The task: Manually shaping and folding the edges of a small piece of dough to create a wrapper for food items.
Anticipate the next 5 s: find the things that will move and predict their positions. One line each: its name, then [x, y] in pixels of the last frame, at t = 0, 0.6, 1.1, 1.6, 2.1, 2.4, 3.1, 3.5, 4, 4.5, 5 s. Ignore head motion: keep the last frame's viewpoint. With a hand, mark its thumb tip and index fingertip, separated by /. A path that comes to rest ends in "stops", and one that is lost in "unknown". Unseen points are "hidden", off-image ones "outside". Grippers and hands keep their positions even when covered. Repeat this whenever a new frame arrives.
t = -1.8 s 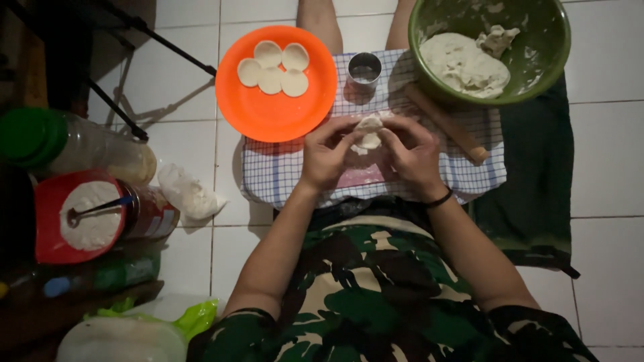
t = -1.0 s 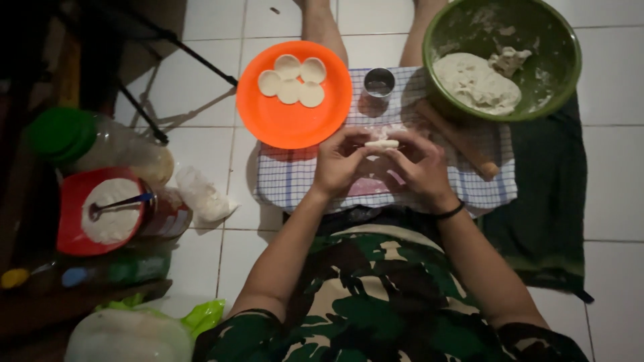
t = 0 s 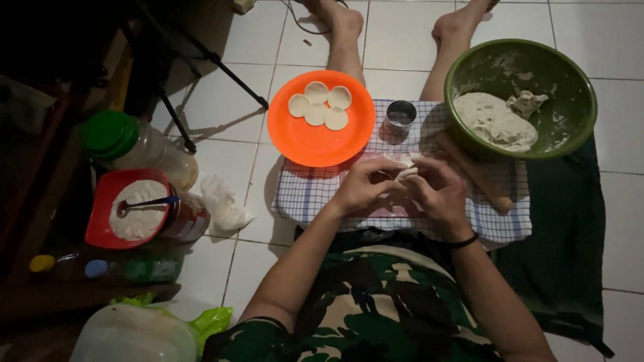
left hand: [404, 188]/[406, 167] [399, 176]/[395, 162] [398, 179]/[396, 164] [391, 172]/[396, 162] [391, 168]/[394, 164] [390, 169]/[397, 174] [404, 177]/[398, 167] [405, 178]/[405, 164] [404, 179]/[403, 164] [401, 172]/[400, 170] [401, 178]/[398, 167]
right hand: [405, 178]/[411, 161] [403, 179]/[412, 153] [407, 203]/[401, 176] [394, 183]/[409, 155] [404, 178]/[408, 171] [408, 176]/[409, 170] [402, 184]/[409, 157] [406, 181]/[411, 164] [406, 177]/[411, 160] [400, 181]/[406, 168] [404, 176]/[407, 169]

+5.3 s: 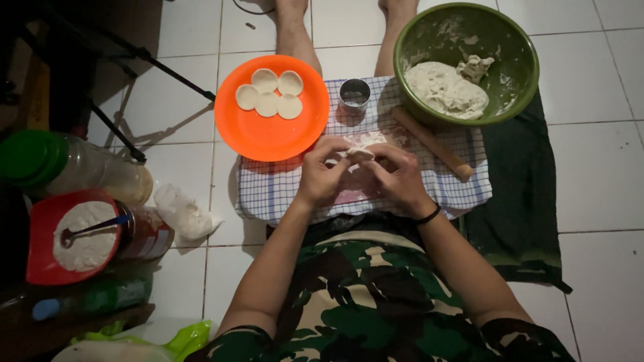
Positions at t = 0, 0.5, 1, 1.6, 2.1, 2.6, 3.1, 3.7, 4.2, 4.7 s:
right hand: [364, 165]/[364, 155] [363, 162]/[364, 157] [368, 159]/[370, 149] [356, 172]/[360, 152] [368, 159]/[370, 152] [361, 158]/[361, 142] [366, 164]/[363, 157] [368, 156]/[369, 147] [368, 153]/[373, 147] [365, 157]/[364, 141]

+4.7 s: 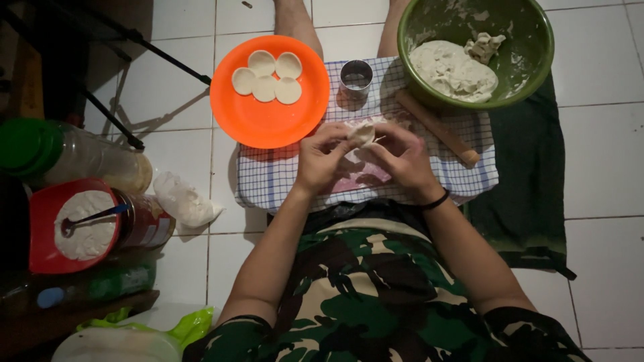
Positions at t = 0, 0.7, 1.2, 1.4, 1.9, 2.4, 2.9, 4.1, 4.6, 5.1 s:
left hand: [354, 137]/[352, 134] [361, 136]/[357, 134] [363, 142]/[361, 136] [362, 142]/[365, 139] [367, 152]/[361, 135] [363, 142]/[357, 127] [369, 152]/[365, 125] [365, 144]/[357, 124] [371, 157]/[364, 127] [370, 150]/[361, 130]

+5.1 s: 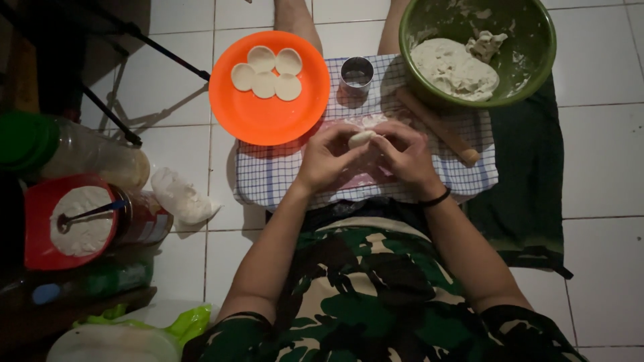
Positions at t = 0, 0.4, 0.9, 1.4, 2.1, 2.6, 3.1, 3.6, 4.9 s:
small round dough wrapper: [361, 139] [362, 137] [360, 141] [375, 126] [370, 130] [368, 135] stops
left hand: [369, 149]/[361, 129] [363, 141]/[354, 119] [367, 150]/[365, 132] [366, 153]/[359, 116] [363, 141]/[358, 129] [360, 142]/[355, 128] [363, 151]/[362, 138] stops
right hand: [370, 138]/[369, 132] [371, 132]/[375, 130] [364, 146]/[361, 126] [383, 132]/[380, 125] [381, 133]/[376, 122] [370, 139]/[376, 135] stops

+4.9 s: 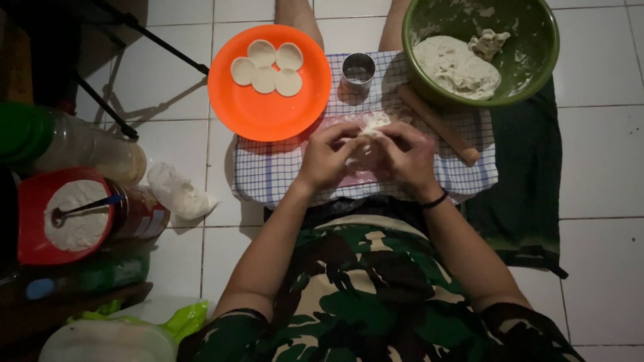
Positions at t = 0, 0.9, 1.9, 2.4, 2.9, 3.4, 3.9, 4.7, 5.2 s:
small round dough wrapper: [369, 132] [364, 133] [362, 133] [343, 127] [361, 131] [364, 137] [360, 133] [359, 130] [363, 127]
left hand: [365, 139]/[362, 128] [362, 138]/[358, 124] [355, 134]/[354, 114] [344, 127]/[345, 122] [365, 135]/[359, 118] [361, 138]/[361, 135] [358, 131]/[356, 125] [351, 127]/[349, 122] [355, 130]/[354, 118]
right hand: [374, 136]/[375, 130] [371, 137]/[373, 131] [366, 144]/[369, 136] [359, 144]/[358, 128] [369, 136]/[370, 127] [363, 143]/[365, 142] [364, 143]/[364, 124] [367, 140]/[370, 112] [364, 137]/[368, 124]

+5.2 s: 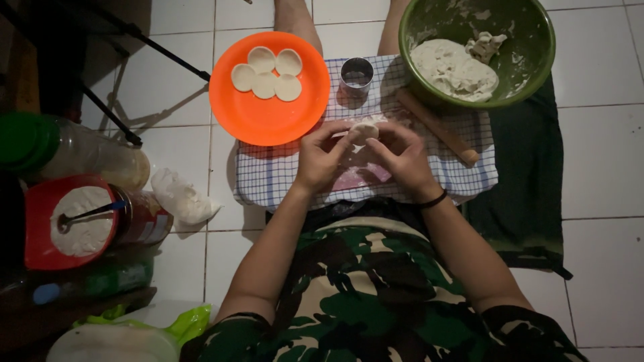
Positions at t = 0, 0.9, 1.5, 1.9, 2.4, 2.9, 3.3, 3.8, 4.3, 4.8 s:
small round dough wrapper: [364, 132] [358, 131] [382, 138] [380, 132] [384, 134] [382, 129] [361, 138] [357, 143] [361, 132] [374, 128]
left hand: [356, 135]/[355, 123] [355, 125]/[354, 119] [388, 138]/[388, 130] [382, 128]/[384, 123] [394, 127]/[389, 126] [383, 125]/[381, 122] [351, 143]/[348, 129] [352, 143]/[349, 127] [366, 127]/[363, 104] [384, 129]/[387, 114]
right hand: [365, 141]/[369, 129] [432, 111]/[421, 109] [431, 103]/[413, 120] [434, 103]/[414, 123] [431, 100]/[412, 120] [412, 115]/[405, 110] [364, 143]/[366, 136] [360, 150]/[361, 139] [426, 114]/[418, 111] [431, 113]/[422, 110]

